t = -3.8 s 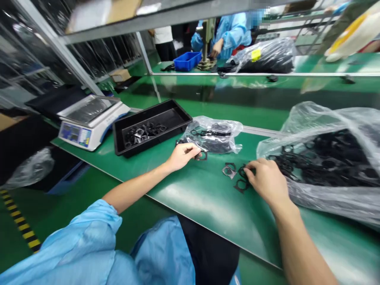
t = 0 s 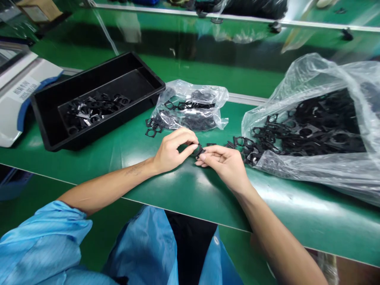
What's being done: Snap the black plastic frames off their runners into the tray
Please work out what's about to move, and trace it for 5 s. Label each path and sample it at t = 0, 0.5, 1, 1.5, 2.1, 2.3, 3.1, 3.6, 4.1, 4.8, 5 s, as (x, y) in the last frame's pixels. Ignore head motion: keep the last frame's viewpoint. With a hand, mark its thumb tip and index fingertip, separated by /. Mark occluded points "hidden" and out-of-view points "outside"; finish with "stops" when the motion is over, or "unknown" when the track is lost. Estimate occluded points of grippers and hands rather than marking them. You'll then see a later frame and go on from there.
left hand: (197, 144)/(197, 147) (199, 147)/(200, 147) (196, 146)/(194, 147) (198, 145)/(196, 145) (199, 145)/(195, 147) (199, 143)/(196, 142) (197, 146)/(199, 146) (197, 145)/(197, 145) (202, 148)/(197, 146) stops
right hand: (197, 154)/(200, 153) (196, 155)/(199, 152) (201, 151)/(201, 151) (203, 151)/(202, 153) (202, 150)/(201, 153) (203, 151)/(201, 153) (209, 145)/(208, 154) (210, 144)/(205, 141) (206, 149)/(207, 149) (202, 150)/(204, 152) (203, 150)/(205, 152)

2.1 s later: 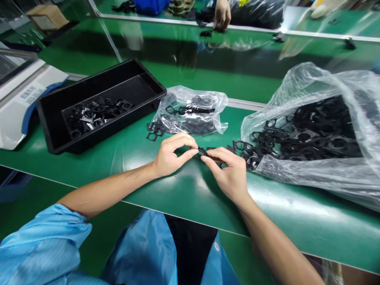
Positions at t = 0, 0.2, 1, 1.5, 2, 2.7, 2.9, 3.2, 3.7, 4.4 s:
left hand: (198, 149)/(195, 151) (199, 147)/(195, 146) (197, 150)/(199, 150) (197, 149)/(197, 149) (201, 152)/(197, 150) (202, 154)/(200, 151) (201, 155)/(200, 152) (203, 159)/(200, 156) (199, 155)/(198, 153) (199, 153)/(200, 152)
right hand: (202, 154)/(201, 157) (203, 155)/(201, 157) (208, 150)/(207, 159) (209, 148)/(205, 145) (206, 153)/(207, 153) (202, 154)/(204, 156) (202, 154)/(205, 156) (202, 154)/(206, 156) (202, 154)/(207, 159) (202, 152)/(206, 155)

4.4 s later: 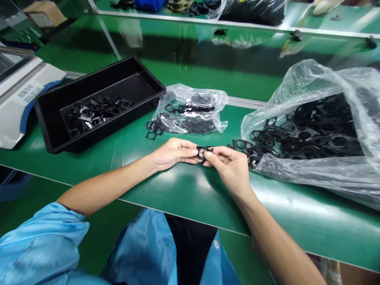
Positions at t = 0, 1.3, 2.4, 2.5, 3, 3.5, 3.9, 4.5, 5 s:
left hand: (199, 152)/(200, 151) (203, 153)/(200, 150) (202, 153)/(197, 152) (202, 154)/(198, 150) (203, 152)/(196, 150) (202, 155)/(203, 149) (202, 148)/(191, 143) (202, 152)/(197, 148) (202, 150)/(197, 147)
right hand: (202, 151)/(206, 154) (203, 149)/(207, 154) (201, 151)/(206, 154) (201, 151)/(205, 155) (207, 149)/(204, 151) (205, 152)/(199, 147) (197, 156)/(198, 152) (201, 153)/(205, 155) (203, 150)/(201, 156)

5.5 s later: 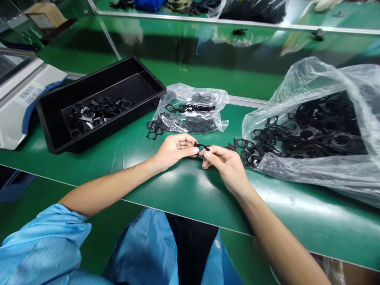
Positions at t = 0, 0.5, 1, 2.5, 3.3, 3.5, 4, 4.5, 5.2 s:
black plastic frame: (201, 150) (203, 151) (202, 155) (202, 153) (203, 150) (203, 154) (200, 155) (202, 155) (186, 127)
thin black plastic insert: (201, 150) (202, 151) (201, 155) (202, 153) (202, 150) (202, 154) (200, 155) (201, 155) (185, 127)
left hand: (202, 150)/(196, 147) (201, 152)/(198, 146) (200, 159)/(200, 152) (202, 150)/(199, 147) (200, 149)/(197, 140) (203, 159)/(203, 152) (202, 150)/(201, 149) (201, 150)/(199, 150) (182, 128)/(185, 121)
right hand: (203, 150)/(201, 155) (205, 149)/(203, 157) (203, 149)/(203, 156) (204, 151)/(204, 149) (206, 147)/(208, 149) (205, 149)/(208, 148) (203, 151)/(203, 149) (204, 148)/(207, 151) (208, 144)/(209, 140)

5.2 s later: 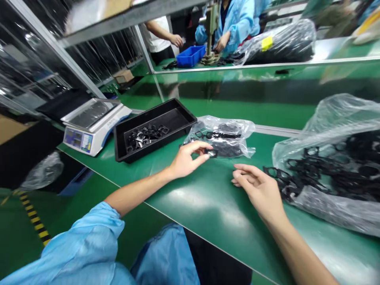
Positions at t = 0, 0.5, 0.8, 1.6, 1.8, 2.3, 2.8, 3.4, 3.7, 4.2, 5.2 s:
black plastic frame: (211, 153) (140, 136) hidden hidden hidden hidden hidden hidden hidden hidden hidden
thin black plastic insert: (210, 153) (139, 136) hidden hidden hidden hidden hidden hidden hidden hidden hidden
black plastic frame: hidden (241, 179) (239, 178) (232, 177) (229, 177) (225, 177) (225, 179) (226, 181) (225, 180) stops
thin black plastic insert: (183, 158) (183, 158) (185, 156) (190, 154) (215, 159) (215, 168) (220, 176) (222, 179) (222, 179) (222, 177) (219, 177)
left hand: (208, 154)/(210, 148) (148, 135)/(150, 133) (184, 158)/(187, 158) (184, 156)/(183, 160) (215, 161)/(210, 159) (220, 169)/(219, 171) (221, 180)/(223, 175) (220, 181)/(227, 173) (220, 181)/(228, 175) (219, 180)/(228, 175) (216, 178)/(228, 174)
right hand: (231, 169)/(233, 167) (246, 179)/(243, 181) (253, 193)/(247, 193) (242, 174)/(235, 177) (236, 173)/(230, 177) (228, 175)/(227, 173) (224, 177)/(227, 180) (225, 175)/(229, 185) (225, 176)/(229, 184) (226, 174)/(229, 184) (223, 174)/(227, 182)

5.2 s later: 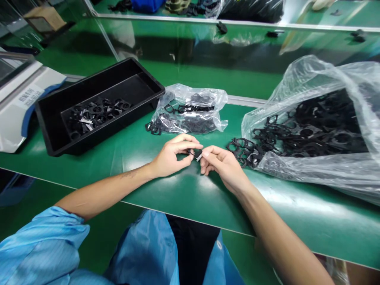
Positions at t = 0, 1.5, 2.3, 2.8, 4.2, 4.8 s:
left hand: (192, 155)/(204, 148) (195, 150)/(191, 148) (193, 150)/(197, 148) (194, 150)/(193, 150) (195, 145)/(193, 148) (196, 149)/(192, 152)
right hand: (199, 151)/(203, 158) (198, 154)/(201, 153) (204, 149)/(211, 158) (206, 149)/(207, 148) (202, 150)/(206, 154) (200, 152)/(206, 156)

